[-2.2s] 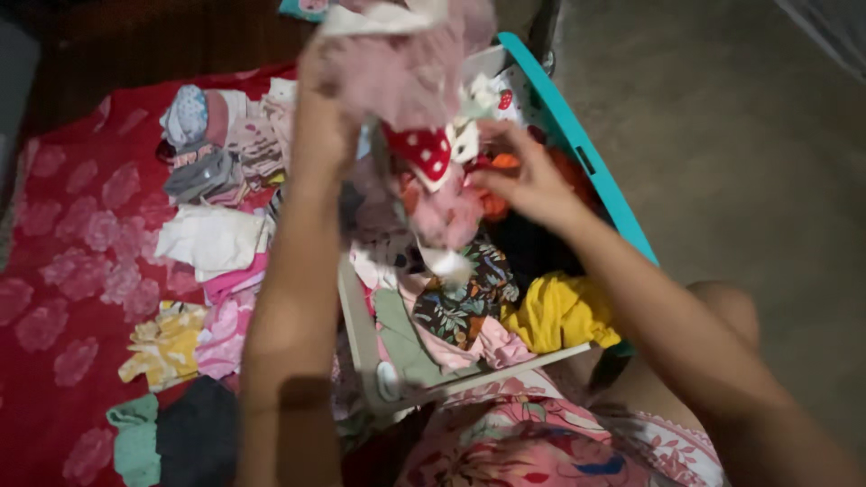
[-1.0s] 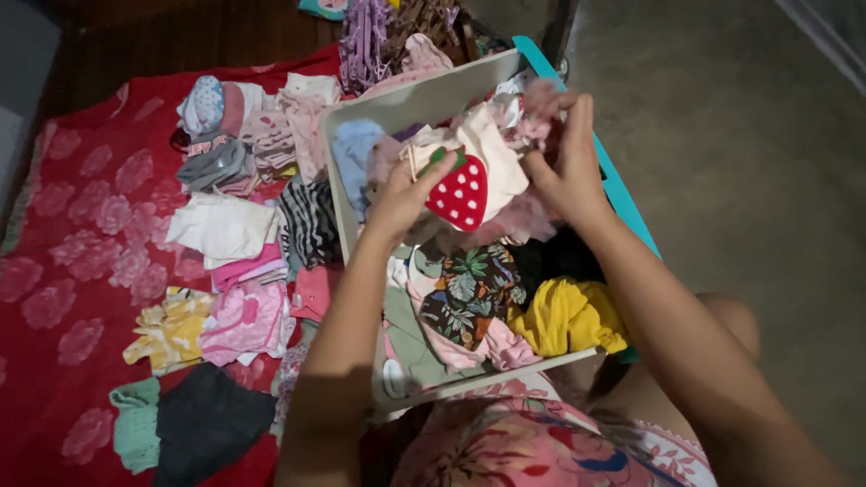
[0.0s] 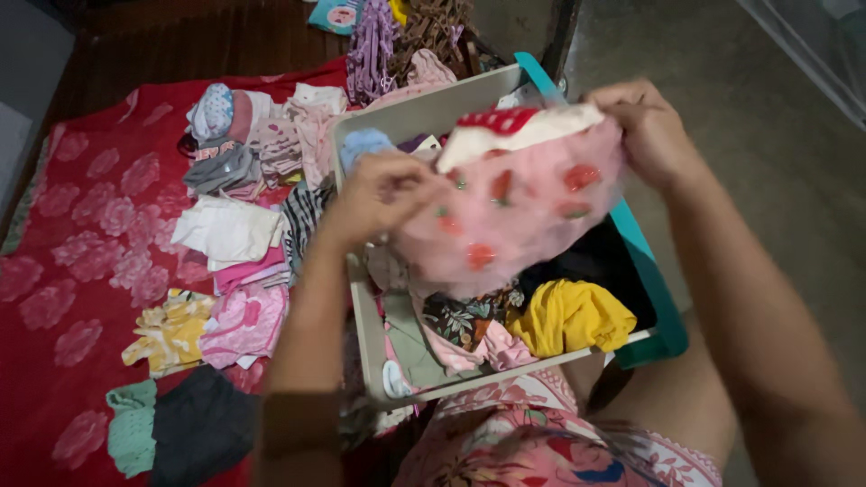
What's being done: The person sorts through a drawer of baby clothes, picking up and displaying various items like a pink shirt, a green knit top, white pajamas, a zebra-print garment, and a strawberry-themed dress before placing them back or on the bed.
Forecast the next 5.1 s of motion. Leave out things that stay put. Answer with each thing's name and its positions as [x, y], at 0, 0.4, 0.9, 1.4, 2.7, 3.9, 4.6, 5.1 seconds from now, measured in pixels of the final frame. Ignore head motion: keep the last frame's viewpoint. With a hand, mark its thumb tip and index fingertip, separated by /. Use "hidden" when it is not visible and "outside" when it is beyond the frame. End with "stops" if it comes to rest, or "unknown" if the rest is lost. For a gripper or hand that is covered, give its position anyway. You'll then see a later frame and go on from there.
pink tulle strawberry dress: [507, 189] [450, 128] [471, 202] [456, 140] [462, 214] [481, 221] [453, 201] [459, 192]
left hand: [437, 197]/[440, 189] [340, 126]/[320, 121] [441, 286]/[433, 257] [354, 113]/[325, 53] [415, 182]/[401, 154] [454, 218]/[457, 209] [412, 184]/[419, 167] [449, 218]/[434, 197]
right hand: [599, 119]/[584, 132] [591, 96]/[589, 66] [561, 224]/[534, 207] [546, 83]/[537, 26] [478, 197]/[477, 160] [528, 149]/[545, 130] [478, 170]/[497, 162] [514, 161]/[537, 128]

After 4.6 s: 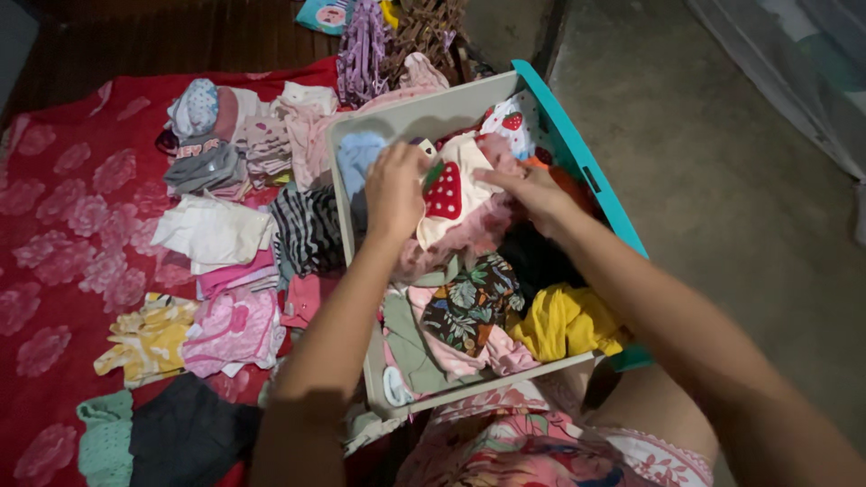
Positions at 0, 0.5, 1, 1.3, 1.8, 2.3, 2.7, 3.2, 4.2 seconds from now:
pink tulle strawberry dress: [457, 203] [464, 194] [452, 156] [444, 173] [278, 175] [228, 204] [322, 219] [311, 228] [311, 228]
cream garment with black hearts: [425, 152] [425, 152] [425, 152] [425, 152] [425, 152] [425, 152] [425, 152] [368, 160] [474, 206]
left hand: [418, 185]/[425, 168] [453, 220]/[437, 198] [422, 138]/[434, 87] [442, 159]/[447, 151] [235, 197]/[256, 190] [194, 219]/[207, 207] [301, 208]/[308, 206] [362, 195]/[325, 156] [424, 182]/[385, 140]
right hand: [483, 173]/[500, 165] [518, 164]/[541, 132] [458, 182]/[463, 97] [442, 193]/[460, 112] [449, 208]/[451, 137] [445, 207]/[442, 146] [472, 189]/[471, 138] [432, 190]/[427, 166] [500, 135]/[492, 86]

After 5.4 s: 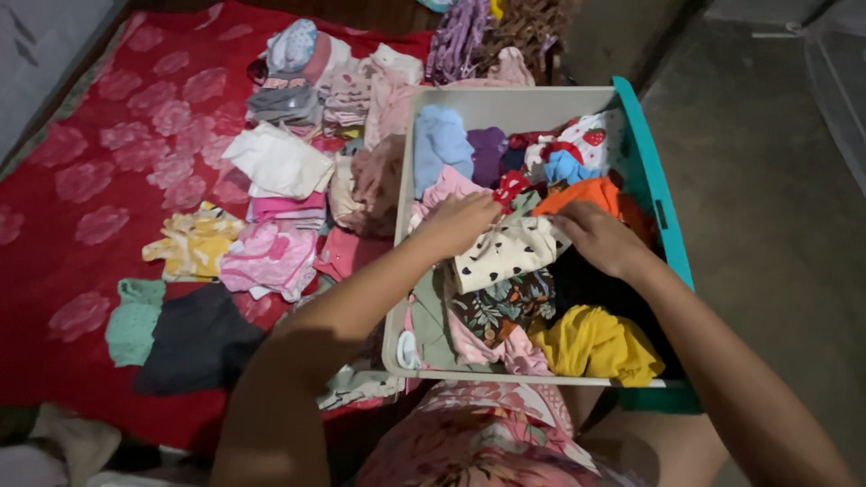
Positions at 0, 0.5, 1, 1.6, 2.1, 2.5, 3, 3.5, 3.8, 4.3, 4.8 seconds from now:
cream garment with black hearts: [507, 250] [496, 208] [359, 212] [164, 326] [150, 351] [191, 339] stops
dark jungle-print romper: [503, 303] [503, 303] [503, 303] [503, 303] [503, 303] [503, 303] [503, 303] [503, 303] [503, 303] [503, 303] [509, 266]
orange printed shirt: [595, 206] [595, 206] [595, 206] [595, 206] [595, 206] [595, 206] [595, 206] [596, 205] [604, 205] [585, 190] [612, 224]
sage green strappy garment: [430, 322] [430, 322] [430, 322] [430, 322] [430, 322] [430, 322] [451, 278] [440, 246] [469, 260] [489, 303] [489, 303]
left hand: [485, 220]/[495, 210] [517, 208]/[512, 168] [344, 191]/[339, 172] [161, 307]/[141, 292] [201, 307]/[178, 276] [321, 247]/[313, 218] [525, 245]/[496, 225] [410, 151]/[420, 145] [477, 192]/[471, 180] [518, 265]/[518, 229] [509, 217]/[504, 210]
right hand: [551, 227]/[558, 217] [541, 168]/[547, 148] [416, 178]/[412, 156] [449, 184]/[442, 166] [510, 175]/[503, 156] [568, 155]/[564, 139] [579, 192]/[571, 160] [597, 195]/[569, 176] [609, 192]/[578, 176] [592, 164]/[582, 139] [552, 206]/[540, 191]

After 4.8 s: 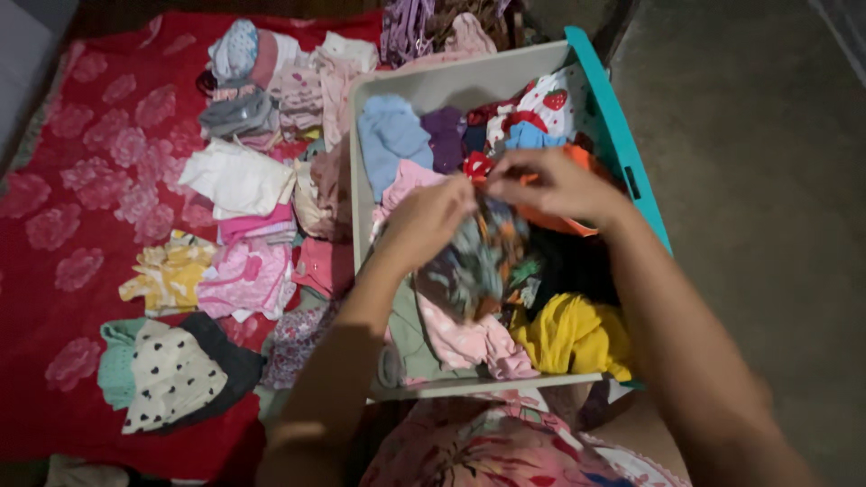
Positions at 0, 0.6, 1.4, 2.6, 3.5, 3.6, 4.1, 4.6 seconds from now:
dark jungle-print romper: [474, 257] [492, 197] [436, 97] [433, 59] outside outside [442, 116] [463, 120]
left hand: [466, 207]/[461, 200] [454, 195]/[469, 138] [309, 62]/[296, 41] outside outside outside [357, 49]/outside [346, 43]/[370, 44]
right hand: [506, 191]/[492, 176] [491, 140]/[476, 142] [599, 52]/[592, 16] [520, 15]/outside outside outside [552, 101]/[576, 101] outside

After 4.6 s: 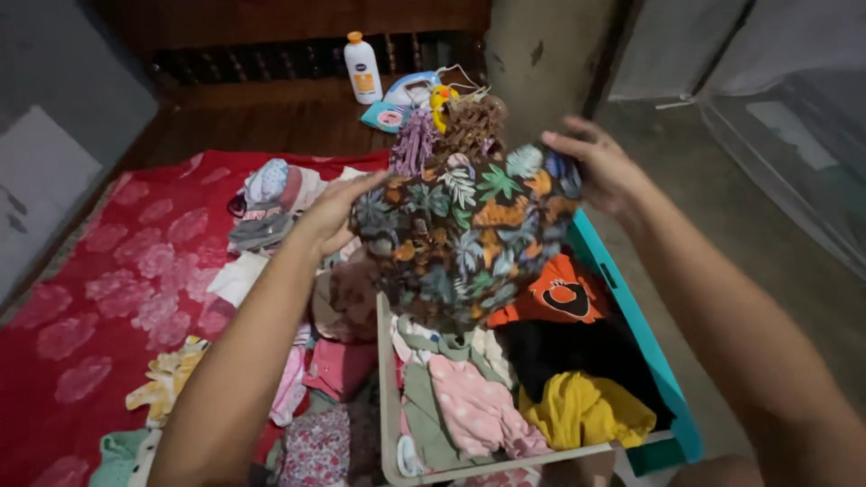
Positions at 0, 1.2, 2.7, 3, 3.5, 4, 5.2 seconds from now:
dark jungle-print romper: [467, 233] [473, 278] [461, 198] [437, 278] [448, 291] [356, 235] [343, 287]
left hand: [377, 178]/[393, 178] [452, 359]/[464, 350] [422, 163]/[411, 144] [427, 343]/[438, 325] [452, 309]/[474, 310] [330, 235]/[344, 228] [331, 317]/[345, 314]
right hand: [545, 145]/[553, 133] [572, 264]/[568, 265] [507, 184]/[506, 162] [499, 326]/[461, 303] [503, 302]/[473, 292] [502, 284]/[483, 260] [526, 277]/[512, 256]

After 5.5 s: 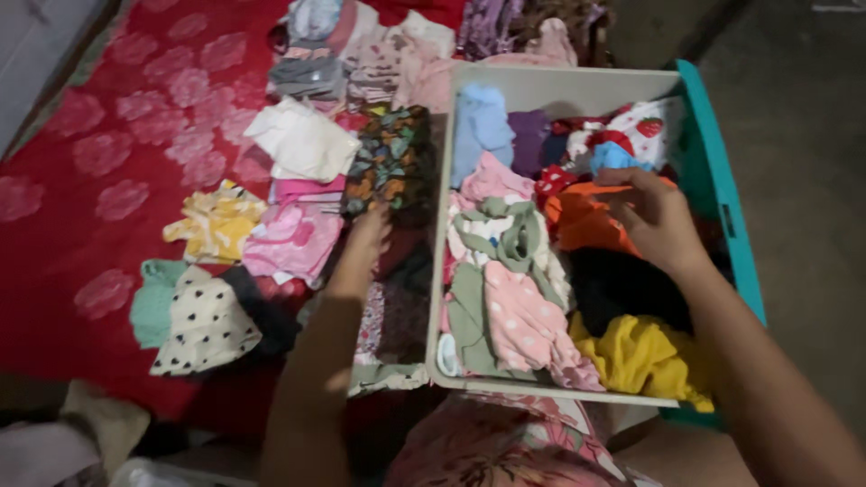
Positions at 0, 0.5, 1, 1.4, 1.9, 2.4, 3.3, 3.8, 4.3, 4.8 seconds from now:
orange printed shirt: [595, 219] [611, 212] [615, 198] [618, 174] [644, 183] [679, 184] [661, 143] [600, 80] outside [512, 264]
left hand: [380, 198]/[383, 203] [580, 181]/[574, 152] [578, 170]/[569, 145] [569, 88]/[570, 82] [536, 82]/[600, 93] [631, 132]/[636, 86] [564, 12]/outside outside outside [545, 407]/[566, 399]
right hand: [613, 204]/[605, 179] [612, 228]/[665, 165] [636, 183]/[658, 163] [657, 184]/[659, 162] [692, 181]/[685, 168] [708, 187]/[781, 59] [752, 37]/outside [702, 3]/outside outside [583, 316]/[547, 285]

